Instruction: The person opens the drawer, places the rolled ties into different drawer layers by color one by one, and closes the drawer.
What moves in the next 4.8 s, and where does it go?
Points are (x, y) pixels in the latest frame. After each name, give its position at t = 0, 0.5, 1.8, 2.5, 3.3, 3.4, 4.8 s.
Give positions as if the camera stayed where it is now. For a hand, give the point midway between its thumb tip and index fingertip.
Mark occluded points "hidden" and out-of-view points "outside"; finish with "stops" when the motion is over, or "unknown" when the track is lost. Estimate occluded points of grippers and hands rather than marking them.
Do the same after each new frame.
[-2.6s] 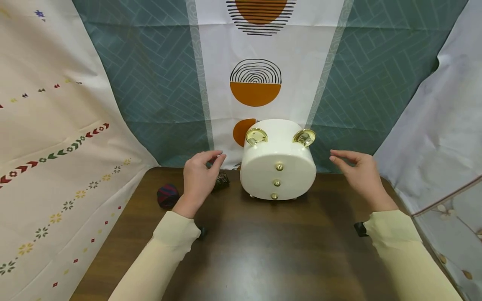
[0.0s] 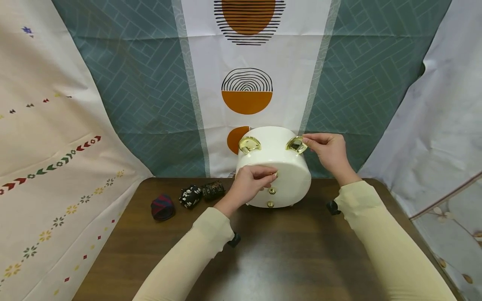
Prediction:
cream arched top drawer with gold knob: (275, 172) (275, 173) (277, 178) (276, 181) (278, 187) (277, 187) (280, 195)
left hand: (274, 175) (275, 175) (276, 182) (276, 186) (278, 192) (278, 193) (279, 202)

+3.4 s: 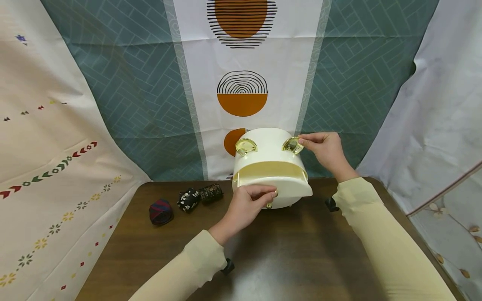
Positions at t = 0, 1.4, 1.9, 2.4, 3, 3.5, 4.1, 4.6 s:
left hand: (274, 194) (276, 203) (275, 205) (234, 172) (211, 167) (220, 182) (216, 190) (214, 193)

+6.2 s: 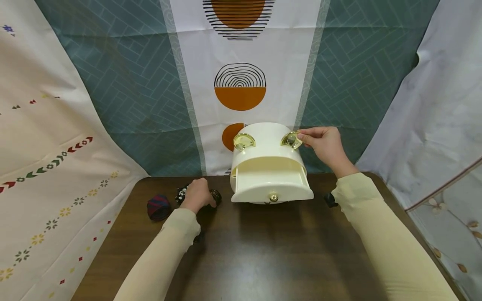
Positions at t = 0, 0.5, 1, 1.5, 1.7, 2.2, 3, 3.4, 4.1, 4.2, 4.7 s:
rolled dark brown patterned tie: (214, 197) (213, 183) (207, 154) (229, 147) (242, 150) (261, 160) (269, 167) (269, 170) stops
left hand: (209, 201) (209, 190) (206, 155) (226, 146) (240, 150) (258, 159) (268, 170) (265, 179) (265, 173) (263, 174) (263, 177)

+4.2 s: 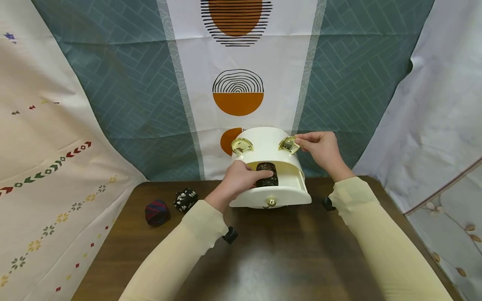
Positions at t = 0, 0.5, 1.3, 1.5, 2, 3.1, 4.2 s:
left hand: (261, 178) (261, 181) (254, 169) (251, 169) (259, 182) (274, 203) (274, 202)

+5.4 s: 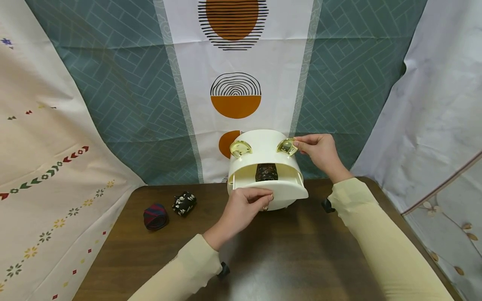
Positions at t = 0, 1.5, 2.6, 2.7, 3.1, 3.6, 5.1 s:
cream arched top drawer with gold knob: (269, 190) (267, 176) stops
left hand: (270, 198) (266, 181) (265, 178) (266, 177) (263, 182) (260, 191) (265, 195)

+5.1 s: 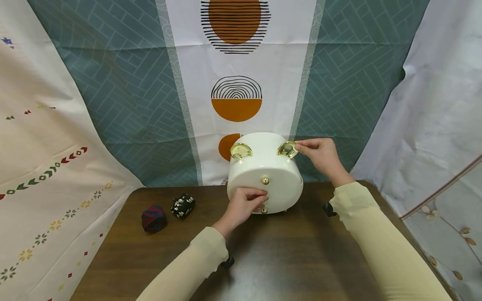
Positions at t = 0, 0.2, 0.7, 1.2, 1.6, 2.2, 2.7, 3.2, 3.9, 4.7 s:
cream rectangular middle drawer with gold knob: (266, 196) (266, 196) (266, 197) (266, 197) (266, 197) (266, 198) (267, 199) (267, 201) (268, 204) (268, 207)
left hand: (265, 198) (265, 198) (265, 198) (266, 200) (266, 200) (266, 202) (266, 204) (267, 209) (269, 214) (269, 218)

